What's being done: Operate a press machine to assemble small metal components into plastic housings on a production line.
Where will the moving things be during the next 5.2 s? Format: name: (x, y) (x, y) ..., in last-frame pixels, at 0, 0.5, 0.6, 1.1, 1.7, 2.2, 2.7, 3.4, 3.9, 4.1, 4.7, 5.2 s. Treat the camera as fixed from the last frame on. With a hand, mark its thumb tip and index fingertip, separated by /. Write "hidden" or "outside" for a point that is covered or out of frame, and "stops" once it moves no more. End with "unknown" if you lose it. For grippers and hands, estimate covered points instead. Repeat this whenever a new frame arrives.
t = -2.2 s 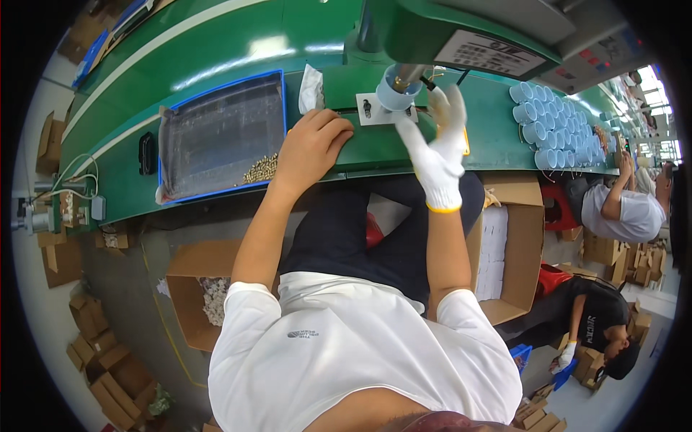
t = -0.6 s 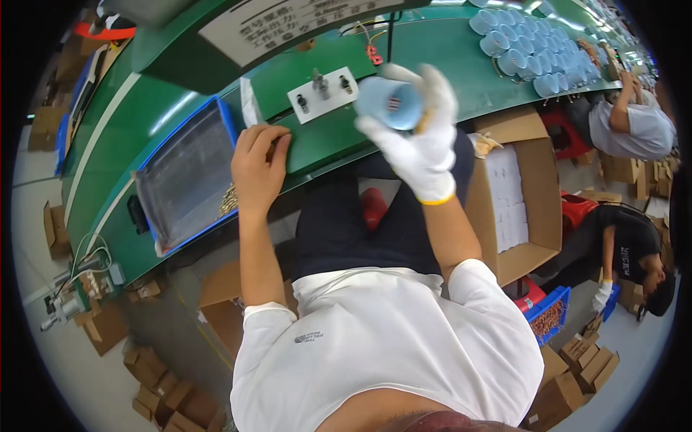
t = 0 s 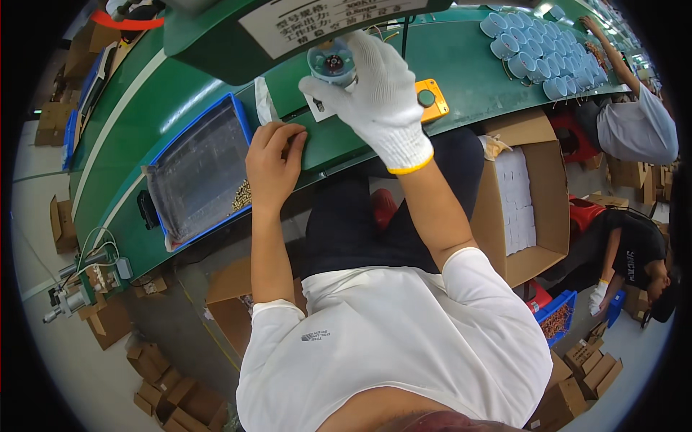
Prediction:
left hand: (301, 134)/(297, 129) (295, 139)/(291, 135) (287, 150)/(284, 145) (266, 150)/(264, 146) (297, 133)/(293, 129) (303, 104)/(297, 98) (338, 67)/(323, 58) (326, 75)/(317, 60) (290, 155)/(275, 155) (259, 172)/(251, 158) (232, 220)/(235, 212) (235, 216)/(237, 212)
right hand: (311, 84)/(335, 38) (343, 93)/(365, 49) (399, 96)/(415, 72) (469, 89)/(458, 73) (447, 88)/(441, 74) (433, 94)/(425, 87) (438, 91)/(426, 89) (438, 91)/(428, 88) (436, 93)/(427, 89) (467, 91)/(447, 81) (456, 88)/(456, 82) (463, 86)/(450, 78)

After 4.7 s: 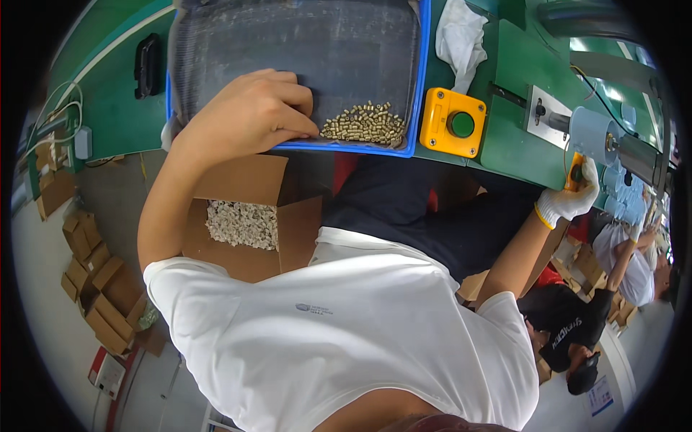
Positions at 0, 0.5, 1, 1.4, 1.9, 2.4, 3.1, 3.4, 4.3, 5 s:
light blue plastic housing: (617, 187) (617, 187) (617, 187) (617, 187) (617, 187) (606, 185) (591, 182) (589, 162) (595, 136) (595, 136)
left hand: (299, 136)/(309, 128) (306, 134)/(311, 128) (337, 92)/(334, 88) (347, 103)/(342, 99) (324, 97)/(319, 97) (317, 93)/(314, 94) (322, 94)/(318, 94) (322, 96)/(318, 97) (389, 113)/(383, 111) (484, 100)/(485, 97)
right hand: (584, 172)/(584, 163) (588, 174)/(582, 155) (574, 122)/(607, 109) (559, 122)/(586, 105) (614, 84)/(617, 83) (618, 160)/(625, 167) (584, 168)/(603, 179) (565, 156)/(618, 154) (564, 170)/(583, 171) (577, 162)/(582, 150)

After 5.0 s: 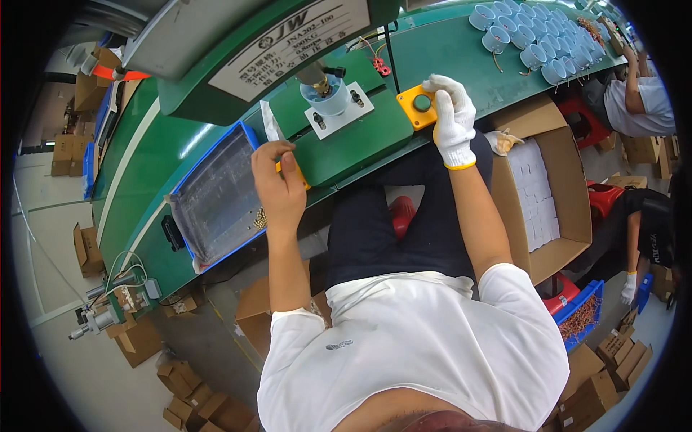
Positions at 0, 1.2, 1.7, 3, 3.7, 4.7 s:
left hand: (290, 153)/(291, 150) (309, 88)/(297, 85) (320, 92)/(310, 86) (272, 198)/(272, 191) (268, 203)/(268, 199) (288, 168)/(287, 168)
right hand: (439, 90)/(434, 77) (432, 95)/(428, 88) (431, 95)/(427, 86) (445, 93)/(432, 89) (444, 93)/(433, 86) (399, 6)/outside

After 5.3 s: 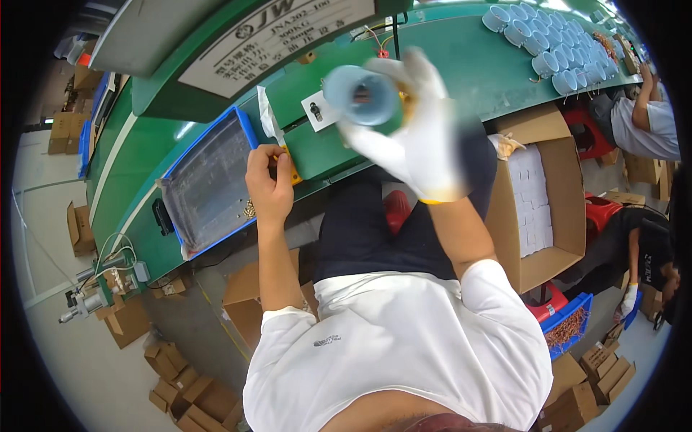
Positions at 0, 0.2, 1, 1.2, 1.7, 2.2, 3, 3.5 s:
light blue plastic housing: (359, 96) (319, 84) (321, 80) (326, 82) stops
left hand: (283, 155)/(281, 155) (282, 156)/(280, 156) (286, 157)/(283, 155) (284, 175)/(281, 172) (268, 156)/(268, 152) (288, 141)/(284, 137) (308, 82)/(301, 74) (296, 97)/(292, 83)
right hand: (351, 117)/(388, 62) (311, 104)/(328, 51) (317, 104)/(338, 55) (418, 107)/(428, 88) (450, 85)/(441, 70) (448, 86)/(438, 73) (436, 88)/(429, 78) (437, 94)/(432, 86)

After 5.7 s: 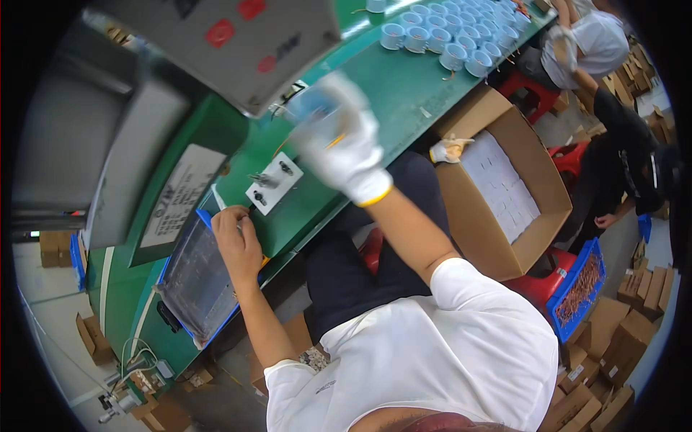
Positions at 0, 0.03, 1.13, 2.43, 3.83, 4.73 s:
light blue plastic housing: (314, 111) (336, 88) hidden hidden hidden hidden
light blue plastic housing: (393, 36) (393, 36) (267, 178) (255, 176) stops
left hand: (245, 218)/(245, 216) (246, 217)/(246, 215) (253, 215)/(251, 212) (234, 229)/(239, 228) (248, 169)/(237, 165) (245, 181)/(239, 173)
right hand: (280, 140)/(301, 92) (300, 108)/(322, 71) (265, 194)/(272, 144) (370, 126)/(356, 117) (361, 138)/(351, 134) (360, 140)/(353, 136)

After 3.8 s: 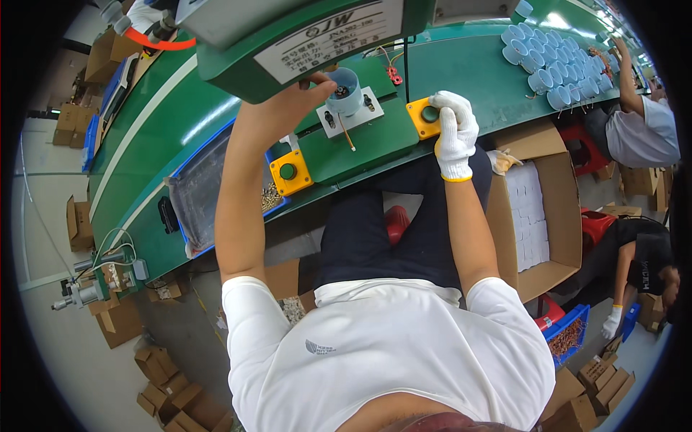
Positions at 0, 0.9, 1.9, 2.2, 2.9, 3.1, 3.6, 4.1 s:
light blue plastic housing: (343, 92) (343, 92) (343, 92) (343, 92) (336, 84) (352, 82) (357, 78) (362, 74)
left hand: (336, 85)/(321, 79) (325, 96)/(318, 88) (247, 204)/(245, 196) (254, 183)/(252, 180) (297, 148)/(294, 151) (298, 149)/(294, 153) stops
right hand: (443, 108)/(436, 101) (442, 110)/(437, 104) (460, 105)/(444, 104) (458, 106)/(448, 103) (326, 109)/(356, 54) (373, 82)/(392, 48) (368, 92)/(365, 74) (388, 80)/(380, 70)

